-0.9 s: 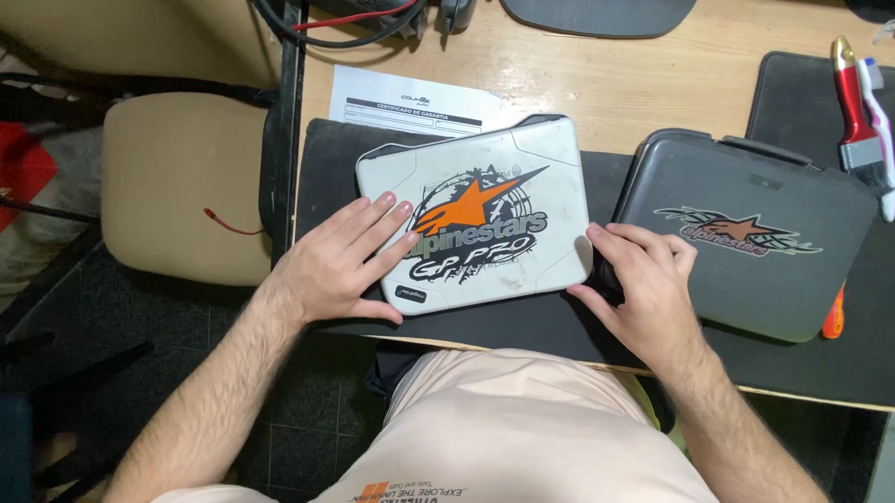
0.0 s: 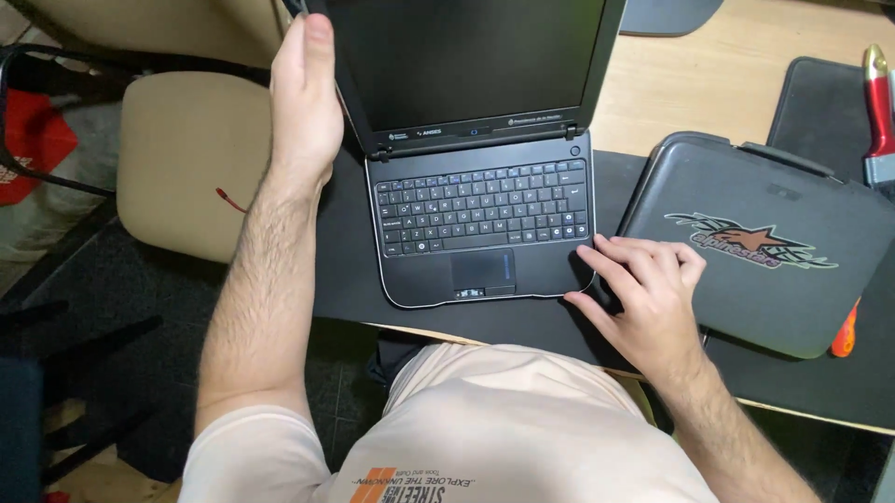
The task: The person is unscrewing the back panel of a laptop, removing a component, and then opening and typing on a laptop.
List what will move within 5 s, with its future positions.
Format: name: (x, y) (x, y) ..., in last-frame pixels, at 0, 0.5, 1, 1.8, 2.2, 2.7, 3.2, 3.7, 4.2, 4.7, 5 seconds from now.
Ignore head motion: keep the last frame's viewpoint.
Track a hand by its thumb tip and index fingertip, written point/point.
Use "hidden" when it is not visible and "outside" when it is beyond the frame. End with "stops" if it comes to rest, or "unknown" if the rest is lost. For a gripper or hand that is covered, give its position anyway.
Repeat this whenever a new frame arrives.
left hand: (317, 22)/(349, 31) (532, 306)/(508, 220) (495, 285)/(458, 215) (489, 274)/(458, 226) (494, 268)/(455, 212) (487, 272)/(438, 221) (491, 270)/(445, 224) (501, 265)/(468, 206) (493, 265)/(450, 212) (494, 270)/(452, 207) (496, 269)/(489, 214)
right hand: (567, 291)/(583, 253) (473, 299)/(485, 211) (513, 276)/(530, 212) (476, 290)/(486, 231) (485, 287)/(493, 236) (484, 295)/(495, 223) (486, 286)/(503, 237) (483, 290)/(498, 240) (484, 284)/(498, 239) (486, 294)/(492, 216) (469, 308)/(484, 216)

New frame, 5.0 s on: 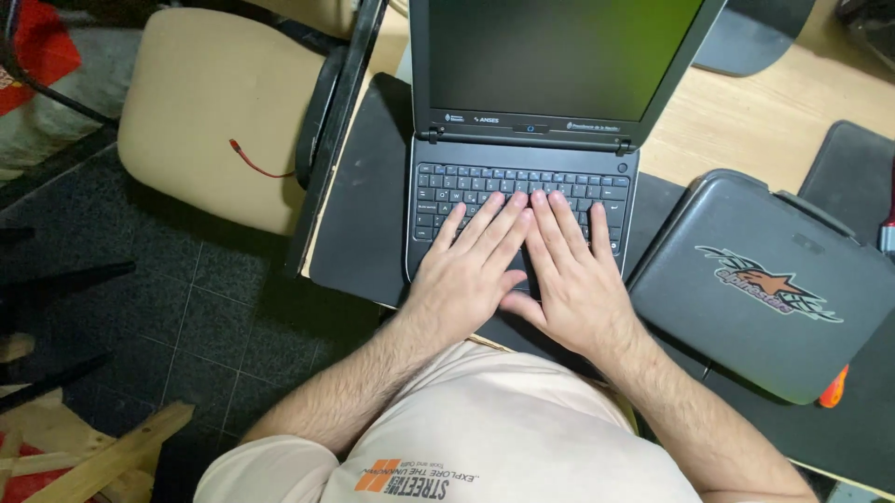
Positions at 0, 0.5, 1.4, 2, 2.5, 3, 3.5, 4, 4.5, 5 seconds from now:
white netbook with Alpinestars GP Pro sticker: (524, 176) (524, 176) (528, 172) (535, 160) (558, 178) (537, 236) (533, 229) (529, 224) (539, 215) (539, 207)
dark gray laptop with star sticker: (764, 285) (764, 285) (764, 285) (764, 285) (764, 285) (764, 285) (764, 285) (764, 285) (762, 285) (744, 286)
left hand: (525, 270)/(530, 214) (478, 245)/(433, 171) (423, 119)/(427, 101) outside (405, 49)/(429, 37) (418, 294)/(438, 284) (481, 264)/(494, 230) (489, 243)/(483, 177) (537, 280)/(550, 184) (543, 275)/(560, 190)
right hand: (491, 304)/(522, 215) (530, 280)/(579, 193) (640, 132)/(655, 134) outside (766, 58)/(740, 45) (644, 323)/(630, 312) (544, 295)/(565, 235) (557, 273)/(628, 192) (686, 314)/(778, 231) (651, 324)/(736, 230)

